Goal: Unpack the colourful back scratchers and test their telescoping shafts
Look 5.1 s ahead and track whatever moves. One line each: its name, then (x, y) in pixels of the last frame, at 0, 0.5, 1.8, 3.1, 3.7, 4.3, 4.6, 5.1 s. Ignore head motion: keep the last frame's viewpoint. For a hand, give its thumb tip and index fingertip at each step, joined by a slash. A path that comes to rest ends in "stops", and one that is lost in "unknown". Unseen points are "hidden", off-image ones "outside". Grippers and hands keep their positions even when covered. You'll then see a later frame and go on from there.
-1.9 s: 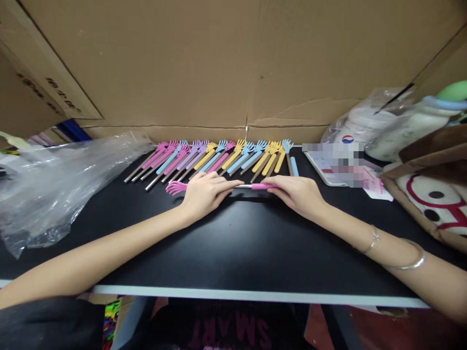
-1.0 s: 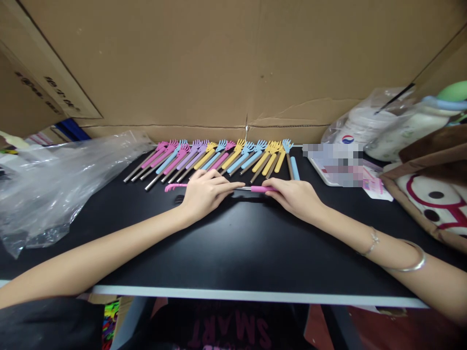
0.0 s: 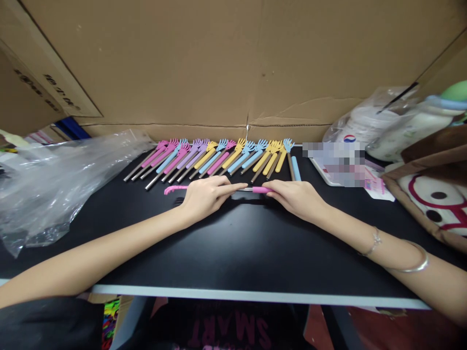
left hand: (232, 190)/(245, 183) (233, 189)/(246, 183) (232, 192)/(239, 188) (236, 192)/(236, 190) stops
right hand: (267, 192)/(263, 188) (267, 192)/(265, 189) (269, 192)/(267, 188) (268, 193)/(265, 187) (264, 198)/(265, 197) (263, 202)/(264, 200) (264, 202)/(265, 199) (265, 197)/(267, 192)

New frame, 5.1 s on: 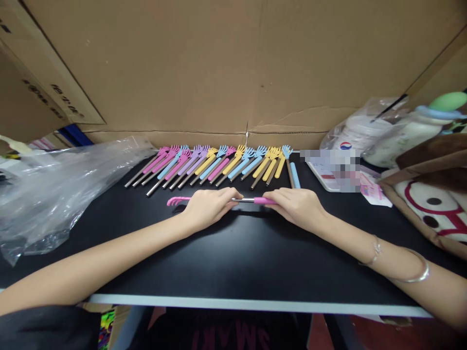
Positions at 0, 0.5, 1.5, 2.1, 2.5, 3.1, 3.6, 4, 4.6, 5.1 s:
pink telescopic back scratcher: (233, 200) (239, 193) (239, 191) (236, 198) stops
left hand: (235, 201)/(236, 198) (231, 195)/(233, 191) (227, 191)/(232, 186) (229, 198)/(229, 192) (230, 201)/(225, 197) (232, 199)/(230, 207) (234, 197)/(231, 208) (230, 195)/(230, 206) (231, 200)/(235, 205) (231, 198)/(234, 202)
right hand: (265, 203)/(267, 198) (271, 196)/(276, 189) (274, 193)/(273, 196) (269, 200)/(272, 212) (269, 202)/(269, 203) (269, 201)/(270, 196) (271, 199)/(269, 195) (275, 191)/(279, 190) (273, 194)/(276, 200) (272, 193)/(273, 191)

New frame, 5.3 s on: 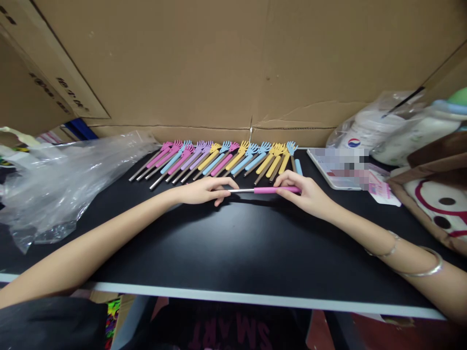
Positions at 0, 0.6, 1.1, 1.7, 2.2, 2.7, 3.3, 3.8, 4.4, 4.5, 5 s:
left hand: (233, 192)/(238, 193) (233, 197)/(237, 194) (232, 194)/(237, 188) (233, 190)/(239, 184) (231, 192)/(243, 186) (236, 198)/(242, 190) (235, 197)/(243, 189) (232, 191)/(249, 187) (236, 197)/(246, 190) stops
right hand: (276, 189)/(277, 188) (275, 190)/(279, 192) (276, 191)/(275, 190) (274, 194)/(273, 189) (273, 196)/(272, 194) (271, 198)/(269, 198) (271, 199)/(269, 193) (269, 199)/(266, 198) (270, 200)/(268, 195) (271, 200)/(268, 193) (270, 198)/(270, 190)

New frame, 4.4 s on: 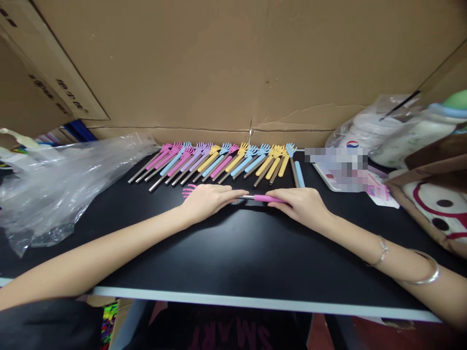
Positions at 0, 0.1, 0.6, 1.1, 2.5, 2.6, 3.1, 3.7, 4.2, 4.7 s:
pink telescopic back scratcher: (241, 196) (241, 196) (242, 195) (237, 183) (243, 192) (243, 193) (244, 197) (243, 194) (243, 198) (243, 199)
left hand: (236, 199)/(245, 192) (237, 201)/(245, 194) (237, 199)/(242, 193) (223, 184)/(223, 181) (232, 195)/(234, 189) (233, 196)/(234, 191) (235, 201)/(239, 198) (230, 192)/(237, 187) (229, 192)/(238, 190) (238, 202)/(237, 196)
right hand: (270, 202)/(267, 197) (270, 202)/(267, 195) (269, 200)/(269, 192) (281, 187)/(279, 182) (276, 195)/(276, 193) (277, 196)/(276, 193) (276, 197)/(277, 192) (273, 198)/(269, 196) (271, 202)/(268, 206) (271, 203)/(270, 199)

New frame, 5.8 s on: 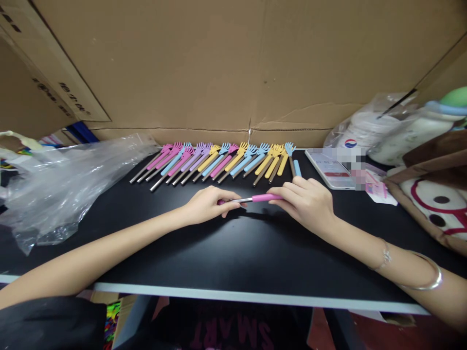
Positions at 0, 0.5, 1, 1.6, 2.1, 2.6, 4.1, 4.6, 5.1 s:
left hand: (242, 206)/(243, 206) (238, 202)/(240, 196) (239, 201)/(241, 195) (229, 197)/(236, 193) (226, 203)/(230, 198) (223, 187)/(223, 193) (219, 180)/(222, 184) stops
right hand: (270, 199)/(271, 192) (268, 201)/(267, 197) (266, 202)/(266, 202) (271, 199)/(271, 195) (273, 201)/(274, 199) (275, 201)/(274, 199) (271, 203)/(270, 198) (276, 190)/(272, 195) (277, 188)/(272, 192)

